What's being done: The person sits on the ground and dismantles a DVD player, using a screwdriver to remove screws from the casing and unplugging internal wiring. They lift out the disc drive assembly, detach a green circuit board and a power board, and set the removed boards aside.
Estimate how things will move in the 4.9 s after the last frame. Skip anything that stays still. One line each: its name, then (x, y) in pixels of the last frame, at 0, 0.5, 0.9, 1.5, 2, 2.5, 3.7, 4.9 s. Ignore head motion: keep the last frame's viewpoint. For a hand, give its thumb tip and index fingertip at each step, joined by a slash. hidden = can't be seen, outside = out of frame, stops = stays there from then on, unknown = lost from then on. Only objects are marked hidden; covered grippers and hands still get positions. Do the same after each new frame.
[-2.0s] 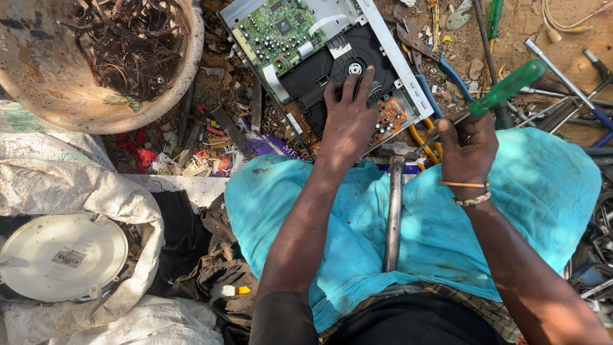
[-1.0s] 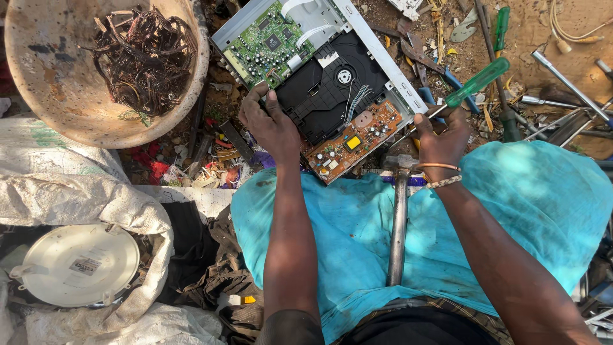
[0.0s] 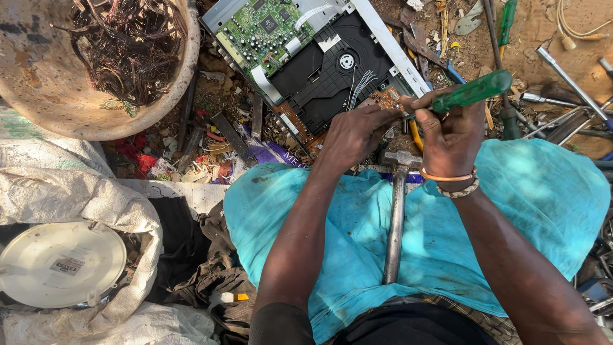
green-handled screwdriver: (445, 102) (445, 105) (444, 120) hidden hidden (404, 124) (398, 121) (421, 113)
left hand: (389, 126)/(399, 111) (396, 125)/(401, 112) (354, 105)/(360, 91) (326, 79)/(317, 78) (293, 73)/(302, 67) (358, 102)/(363, 93) (404, 124)/(409, 107) (385, 116)/(376, 109)
right hand: (419, 108)/(441, 96) (412, 112)/(437, 96) (442, 129)/(452, 105) (473, 134)/(483, 114) (430, 131)/(435, 118) (433, 139)/(448, 135) (426, 131)/(413, 105) (402, 123)/(415, 106)

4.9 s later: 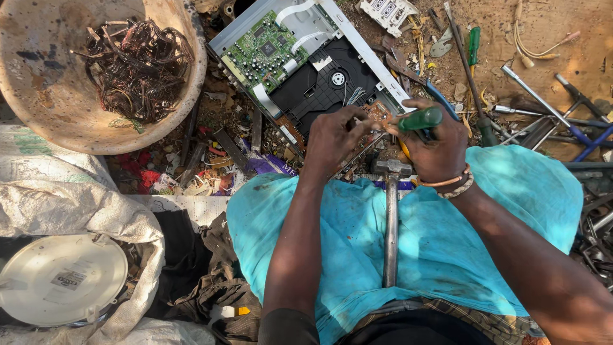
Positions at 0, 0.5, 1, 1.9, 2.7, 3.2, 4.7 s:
green-handled screwdriver: (407, 123) (429, 118) (495, 160) (472, 169) (454, 155) (445, 152) (397, 135)
left hand: (376, 128)/(367, 122) (368, 131)/(368, 124) (369, 134)/(370, 134) (372, 134)/(375, 127) outside (307, 119)/(283, 127) (379, 141)/(383, 132)
right hand: (391, 133)/(401, 117) (408, 127)/(420, 103) (459, 159)/(477, 149) (447, 171)/(459, 162) (448, 163)/(447, 156) (436, 145)/(451, 136) (401, 136)/(420, 117)

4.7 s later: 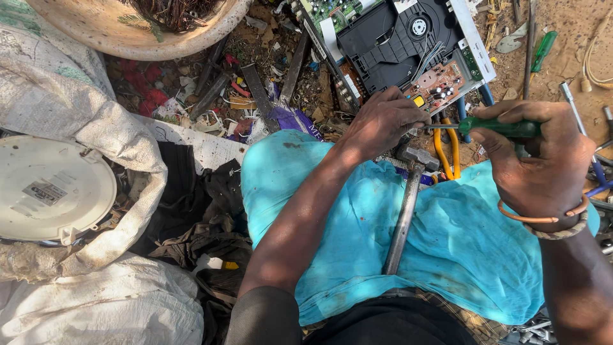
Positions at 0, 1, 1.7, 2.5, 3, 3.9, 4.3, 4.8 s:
green-handled screwdriver: (471, 127) (457, 126) (455, 121) (452, 126) (449, 124) (458, 116) (423, 110) (409, 101)
left hand: (422, 127)/(429, 119) (344, 59)/(312, 56) (395, 99)/(400, 80) (414, 132)/(418, 116) (388, 129)/(404, 120) (339, 77)/(341, 84) (377, 127)/(378, 115) (367, 125)/(371, 113)
right hand: (474, 128)/(509, 113) (491, 142)/(485, 133) (472, 137)/(477, 117) (414, 128)/(427, 122) (419, 126)/(430, 119) (432, 112)/(457, 108) (396, 113)/(413, 105) (386, 111)/(402, 100)

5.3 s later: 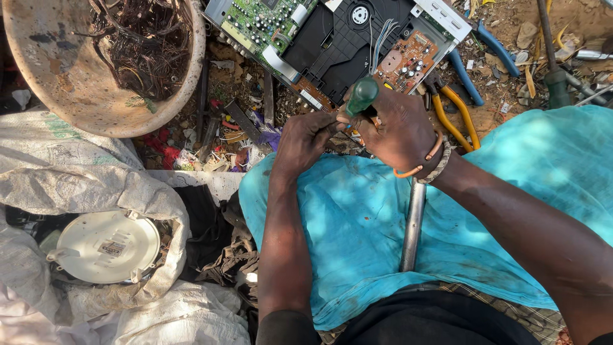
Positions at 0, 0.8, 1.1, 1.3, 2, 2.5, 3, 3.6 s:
green-handled screwdriver: (357, 101) (334, 118) (322, 127) (325, 122) (331, 108) (337, 104) (361, 103) (479, 120)
left hand: (342, 127)/(341, 116) (309, 91)/(332, 119) (310, 88)/(338, 106) (308, 87)/(336, 119) (341, 123)/(336, 98) (343, 120)/(337, 110) (340, 115)/(330, 102) (325, 113)/(320, 108)
right hand: (349, 117)/(353, 102) (334, 104)/(337, 129) (314, 109)/(333, 111) (344, 134)/(358, 114) (327, 141)/(322, 105) (333, 130)/(329, 112) (354, 114)/(347, 110) (458, 131)/(460, 123)

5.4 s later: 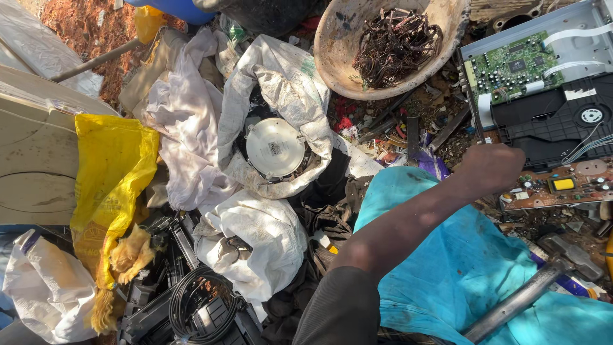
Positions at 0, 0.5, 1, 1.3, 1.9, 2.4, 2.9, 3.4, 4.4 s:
green-handled screwdriver: hidden outside (592, 267) (554, 258) (523, 262) (574, 282) outside outside outside
open silver DVD player: (560, 110) (560, 110) (560, 110) (560, 110) (560, 110) (560, 110) (560, 110) (560, 110) (554, 122)
brown power circuit board: (563, 185) (563, 185) (563, 185) (563, 185) (563, 185) (563, 185) (563, 185) (563, 185) (565, 150)
left hand: (508, 171)/(507, 169) (503, 171)/(499, 169) (489, 185)/(492, 185) (491, 184)/(496, 184) (491, 186)/(493, 187) (494, 184)/(490, 182) (367, 136)/(366, 141) (473, 186)/(466, 160) (523, 169)/(536, 157)

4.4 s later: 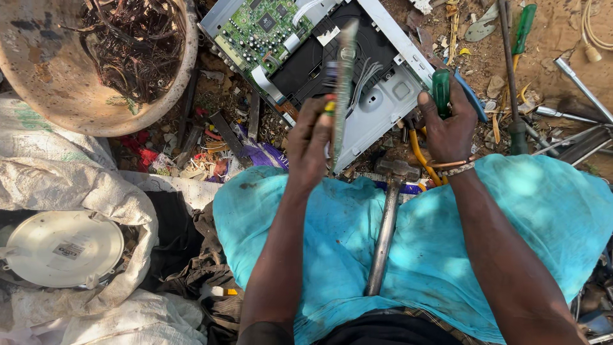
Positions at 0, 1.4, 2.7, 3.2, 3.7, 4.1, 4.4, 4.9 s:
green-handled screwdriver: (442, 94) hidden (469, 125) (337, 15) (347, 19) (352, 21) (359, 20) (334, 21)
open silver DVD player: (324, 61) (322, 51) (371, 83) stops
left hand: (325, 121)/(329, 102) (243, 98)/(237, 88) (285, 92)/(256, 76) (289, 88)/(271, 63) (291, 87)/(274, 67) (291, 87)/(274, 67) (291, 88)/(274, 67) (284, 95)/(275, 68)
right hand: (420, 96)/(439, 76) outside (480, 133)/(544, 104) (342, 15)/outside (363, 23)/outside (368, 25)/outside (375, 28)/outside outside

